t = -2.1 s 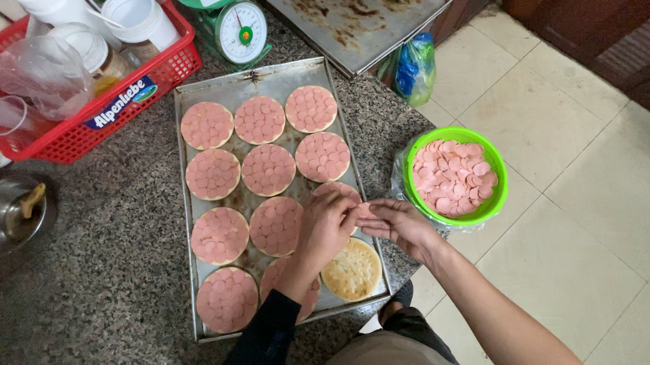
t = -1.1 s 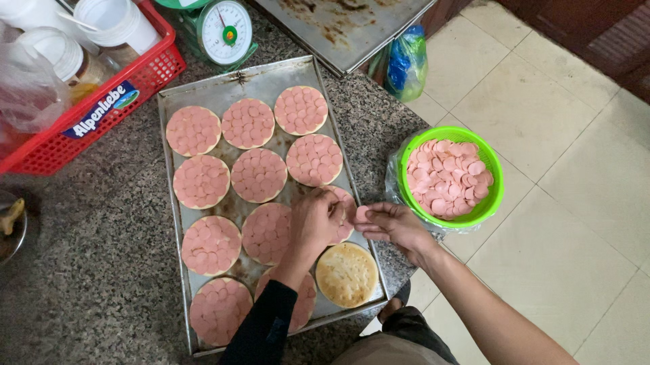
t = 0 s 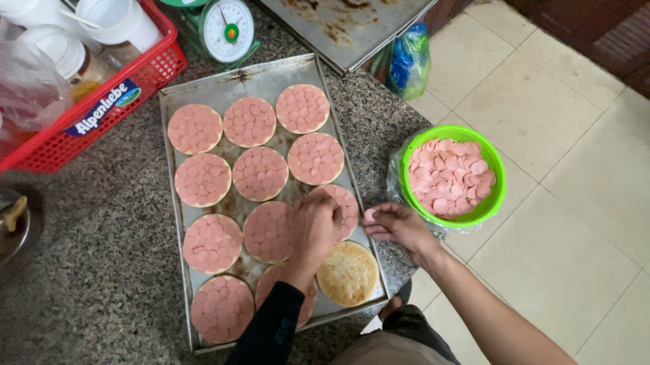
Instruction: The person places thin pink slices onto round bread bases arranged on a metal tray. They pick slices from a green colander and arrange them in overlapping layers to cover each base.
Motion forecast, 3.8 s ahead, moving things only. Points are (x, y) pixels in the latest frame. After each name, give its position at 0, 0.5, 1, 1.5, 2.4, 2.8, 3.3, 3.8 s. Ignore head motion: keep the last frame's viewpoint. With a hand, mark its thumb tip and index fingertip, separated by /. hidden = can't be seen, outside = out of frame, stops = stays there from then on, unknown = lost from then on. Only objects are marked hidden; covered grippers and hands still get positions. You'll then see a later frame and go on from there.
thin pink sausage slice: (370, 215) (353, 214) hidden hidden hidden hidden hidden hidden
thin pink sausage slice: hidden hidden hidden hidden hidden hidden (449, 207) (385, 234)
left hand: (341, 209)/(332, 210) (347, 211)/(343, 208) (338, 216)/(334, 218) (343, 204)/(332, 208) (428, 239)/(417, 240) (429, 256)/(418, 256) (438, 242)/(429, 231) (393, 241)/(385, 234)
right hand: (375, 215)/(370, 214) (364, 218)/(356, 215) (375, 217)/(367, 216) (403, 209)/(395, 206) (477, 224)/(460, 199) (472, 225)/(467, 216) (458, 213)/(446, 209) (399, 236)/(383, 227)

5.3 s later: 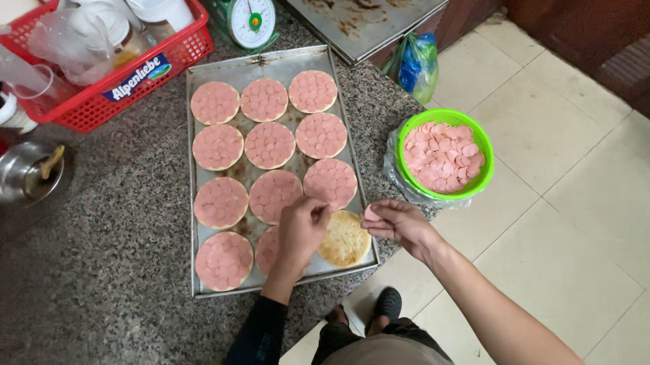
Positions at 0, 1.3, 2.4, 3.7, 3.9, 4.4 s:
thin pink sausage slice: (372, 213) (369, 219) (345, 221) stops
thin pink sausage slice: hidden hidden (380, 215) (348, 236) (348, 237) hidden
thin pink sausage slice: hidden hidden hidden (378, 231) (378, 229) (354, 235)
left hand: (332, 207)/(326, 207) (364, 220)/(364, 211) (342, 219)/(336, 222) (345, 235)/(338, 238) (345, 236)/(337, 238) (354, 236)/(347, 236)
right hand: (375, 208)/(370, 208) (375, 213)/(367, 214) (387, 216)/(380, 212) (385, 229)/(379, 225) (383, 231)/(377, 228) (366, 235)/(357, 231)

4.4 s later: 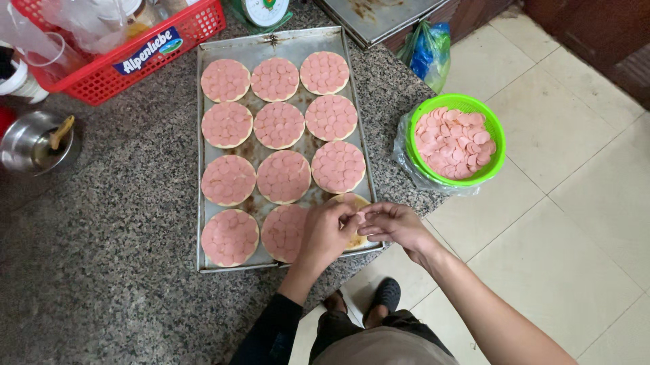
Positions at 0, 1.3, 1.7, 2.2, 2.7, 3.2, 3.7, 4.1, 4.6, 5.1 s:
thin pink sausage slice: (360, 217) (352, 231) stops
thin pink sausage slice: hidden hidden hidden hidden hidden (463, 144) (378, 181) (341, 234) (353, 240) (352, 241)
thin pink sausage slice: hidden hidden hidden hidden hidden hidden (396, 194) (382, 217) (387, 224) (362, 221)
left hand: (361, 216)/(353, 216) (346, 194)/(340, 197) (396, 165)/(388, 167) (413, 171)/(406, 168) (432, 175)/(425, 173) (452, 162)/(441, 158) (382, 183)/(374, 181) (347, 231)/(341, 231) (352, 243)/(344, 245) (356, 222)/(350, 219)
right hand: (372, 217)/(363, 214) (416, 189)/(407, 190) (489, 156)/(486, 152) (471, 165)/(461, 134) (481, 147)/(472, 142) (477, 142)/(461, 146) (403, 181)/(388, 183) (388, 219)/(383, 206) (392, 224)/(387, 215) (370, 221)/(365, 217)

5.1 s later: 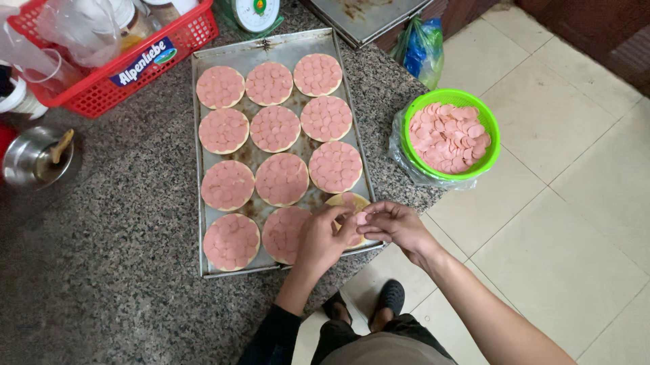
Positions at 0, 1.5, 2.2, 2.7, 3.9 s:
thin pink sausage slice: (362, 218) (332, 193) hidden hidden hidden
left hand: (355, 220)/(349, 217) (329, 191)/(323, 195) (365, 158)/(359, 159) (406, 152)/(399, 150) (418, 156)/(412, 153)
right hand: (369, 218)/(365, 214) (383, 197)/(374, 200) (475, 152)/(470, 147) (461, 148)/(461, 129) (479, 123)/(471, 125)

